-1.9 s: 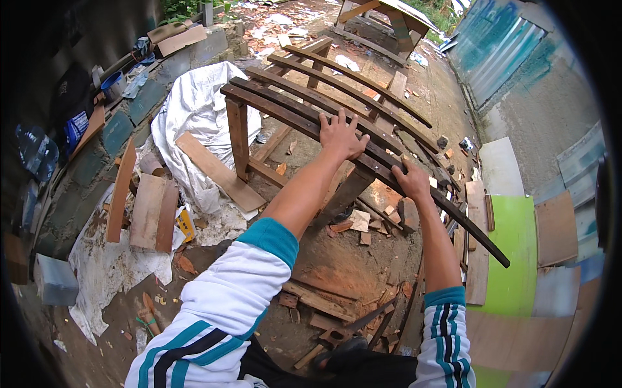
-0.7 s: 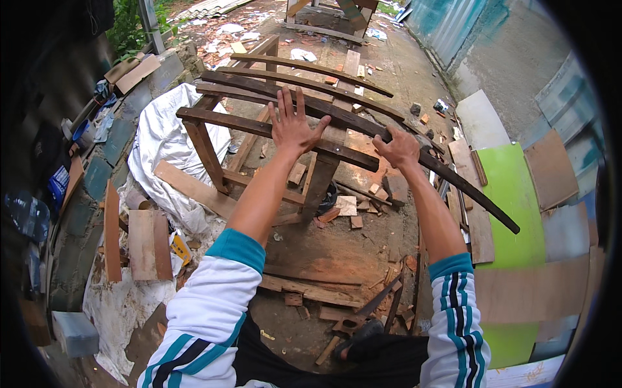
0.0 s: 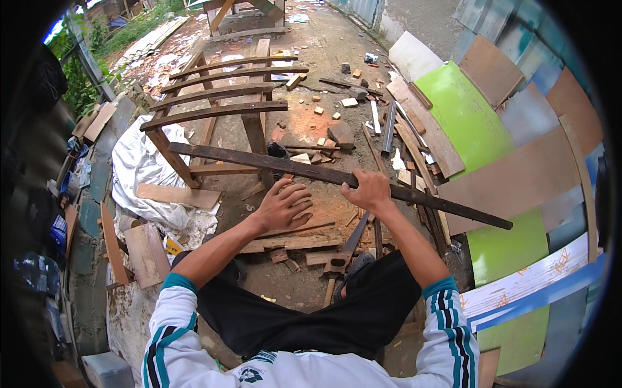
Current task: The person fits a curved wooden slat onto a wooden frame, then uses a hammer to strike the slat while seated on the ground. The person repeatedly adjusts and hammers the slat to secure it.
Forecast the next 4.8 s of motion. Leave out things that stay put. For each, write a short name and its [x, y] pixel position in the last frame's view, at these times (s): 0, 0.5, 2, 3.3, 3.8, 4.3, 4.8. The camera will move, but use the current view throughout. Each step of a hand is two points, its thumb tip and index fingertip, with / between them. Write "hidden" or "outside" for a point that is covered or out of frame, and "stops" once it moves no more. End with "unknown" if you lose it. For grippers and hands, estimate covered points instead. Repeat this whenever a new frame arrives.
long dark wooden slat: [335, 177] [313, 229] [312, 221] [352, 197] [344, 196] [343, 200] [346, 210]
hand saw with wooden handle: [352, 242] [352, 242] [345, 250] [357, 256] [345, 247] [339, 239] [340, 240]
left hand: [308, 214]/[311, 199] [309, 240]/[299, 225] [297, 229]/[285, 229] [333, 202]/[323, 212] [323, 200]/[314, 213] [322, 205]/[311, 216] [328, 213]/[319, 221]
right hand: [346, 186]/[357, 180] [313, 238]/[323, 224] [333, 265]/[338, 271] [365, 298]/[371, 285] [361, 298]/[366, 284] [349, 279]/[354, 266] [347, 274]/[353, 260]

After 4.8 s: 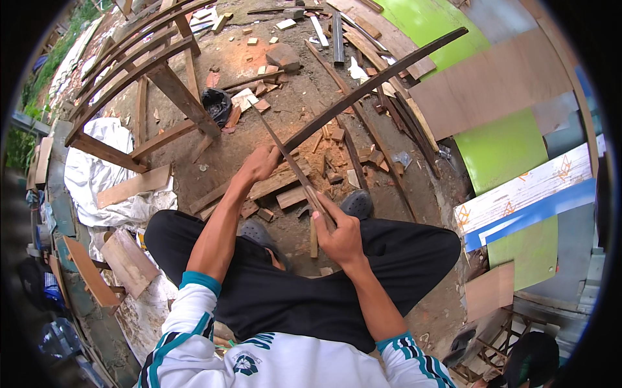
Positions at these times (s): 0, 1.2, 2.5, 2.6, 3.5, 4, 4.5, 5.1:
long dark wooden slat: [301, 135] [298, 157] [292, 169] [292, 168] [297, 164] [292, 166] [294, 159] [301, 176]
hand saw with wooden handle: [299, 175] [363, 152] [348, 164] [347, 164] [332, 163] [333, 165] [333, 165] [339, 164]
left hand: [279, 145]/[274, 157] [290, 172]/[278, 161] [279, 186]/[271, 170] [280, 184]/[273, 168] [292, 169]/[289, 158] [259, 208]/[251, 177] [268, 197]/[262, 166] [275, 199]/[269, 181]
right hand: [320, 216]/[323, 196] [386, 188]/[387, 177] [362, 188]/[365, 180] [362, 188]/[365, 180] [354, 184]/[358, 177] stops

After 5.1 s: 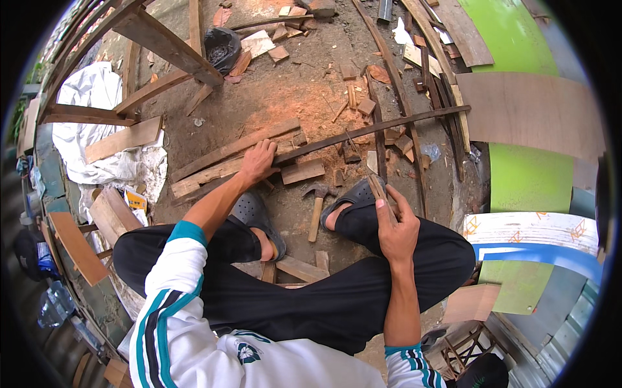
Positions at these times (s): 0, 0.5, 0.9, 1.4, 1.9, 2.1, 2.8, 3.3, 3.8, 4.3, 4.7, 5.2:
long dark wooden slat: [313, 146] [310, 130] [312, 133] [315, 133] [316, 127] [316, 127] [326, 136] [316, 119] [313, 121] [311, 122] [319, 118] [318, 131]
hand saw with wooden handle: [365, 165] [361, 163] [359, 161] [359, 165] [348, 163] [350, 168] [338, 172] [332, 164] [332, 154] [338, 155] [354, 128] [385, 132]
left hand: [278, 169]/[273, 147] [266, 157]/[265, 136] [266, 163]/[265, 138] [276, 155]/[272, 133] [285, 163]/[289, 133] [292, 152]/[292, 126] [302, 144]/[292, 129] [299, 131]/[287, 124] [298, 134]/[287, 125] [284, 133]/[267, 125] [281, 132]/[262, 126] [286, 152]/[270, 130]
right hand: [380, 201]/[389, 189] [378, 202]/[389, 188] [376, 202]/[387, 189] [372, 197]/[383, 184] [366, 199]/[373, 182] [369, 206]/[374, 189] [350, 218]/[354, 206] [346, 212]/[352, 200] [345, 204]/[351, 191] [347, 200]/[354, 188] [357, 181]/[364, 163] [380, 189]/[384, 173]

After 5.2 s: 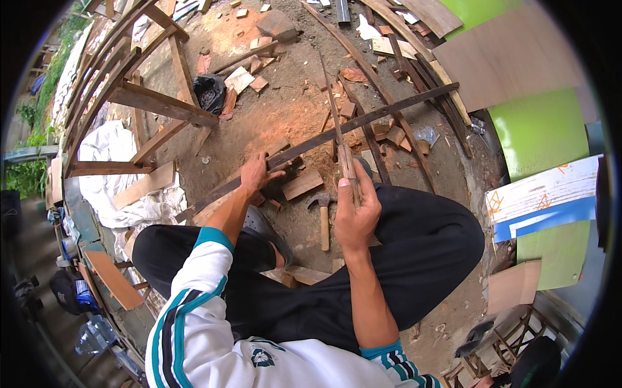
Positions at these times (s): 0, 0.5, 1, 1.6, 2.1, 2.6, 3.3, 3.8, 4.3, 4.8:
long dark wooden slat: [309, 145] [308, 146] [309, 148] [296, 141] [296, 145] [303, 143] [295, 151] [298, 149] [305, 136] [308, 131]
hand saw with wooden handle: [337, 126] [321, 135] [318, 138] [303, 143] [289, 145] [315, 146] [295, 151] [296, 155] [309, 154] [302, 149]
left hand: [284, 171]/[267, 154] [278, 176]/[270, 157] [278, 175]/[272, 158] [267, 170]/[259, 153] [269, 170]/[265, 156] [269, 166]/[264, 150] [274, 180]/[269, 156] [274, 176]/[264, 149] [280, 159]/[274, 149] [275, 156]/[271, 152]
right hand: [344, 181]/[352, 165] [335, 184]/[344, 169] [331, 187]/[340, 173] [317, 185]/[328, 171] [303, 181]/[314, 167] [323, 186]/[332, 173] [312, 188]/[321, 175] [311, 188]/[320, 176] [317, 185]/[326, 174] [309, 180]/[319, 167]

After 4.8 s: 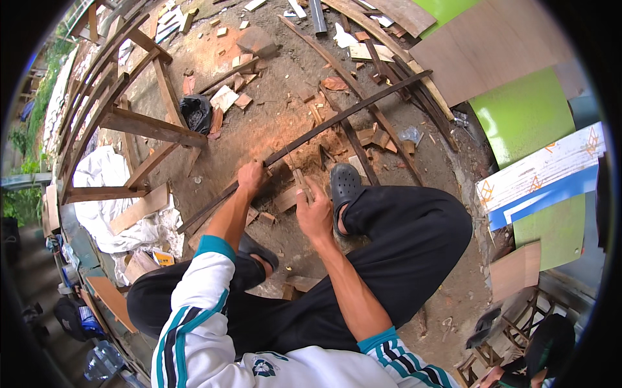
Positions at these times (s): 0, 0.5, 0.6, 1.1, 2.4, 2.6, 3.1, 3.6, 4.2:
long dark wooden slat: [296, 144] [296, 154] [296, 154] [296, 152] [305, 150] [306, 149] [303, 148] [290, 159] hidden
hand saw with wooden handle: [292, 160] [293, 172] [293, 170] [295, 172] [296, 184] [293, 177] [298, 186] [296, 192] [283, 163]
left hand: [266, 170]/[262, 166] [271, 174]/[268, 167] [270, 172]/[268, 166] [273, 171]/[273, 169] [287, 156]/[279, 163] [285, 157]/[277, 163] [279, 159]/[274, 157] [285, 192]/[261, 163] unknown
right hand: [301, 190]/[309, 177] [309, 194]/[316, 184] [308, 196]/[315, 185] [310, 201]/[318, 189] [304, 213]/[312, 200] [303, 209]/[310, 194] [308, 211]/[315, 196] [309, 222]/[315, 206] [297, 190]/[303, 178]

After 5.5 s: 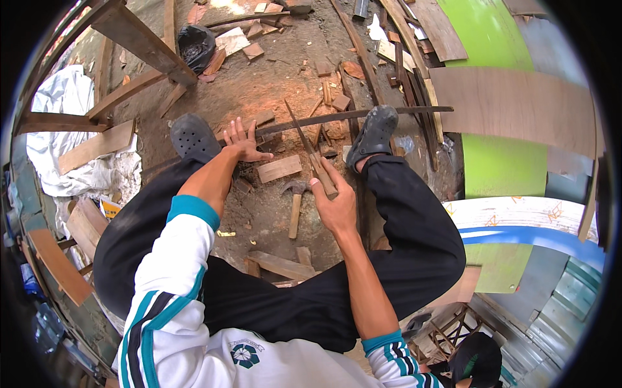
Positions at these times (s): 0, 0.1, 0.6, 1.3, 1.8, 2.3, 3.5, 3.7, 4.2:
hand saw with wooden handle: [306, 145] [302, 145] [303, 163] [296, 143] [313, 179] [301, 149] [291, 135] [304, 166] [293, 135]
right hand: [313, 179]/[323, 159] [312, 181]/[322, 161] [314, 205]/[322, 180] [305, 192]/[311, 166] [320, 223]/[325, 189] [312, 195]/[314, 167] [308, 192]/[309, 164] [321, 217]/[322, 187] [306, 180]/[308, 155]

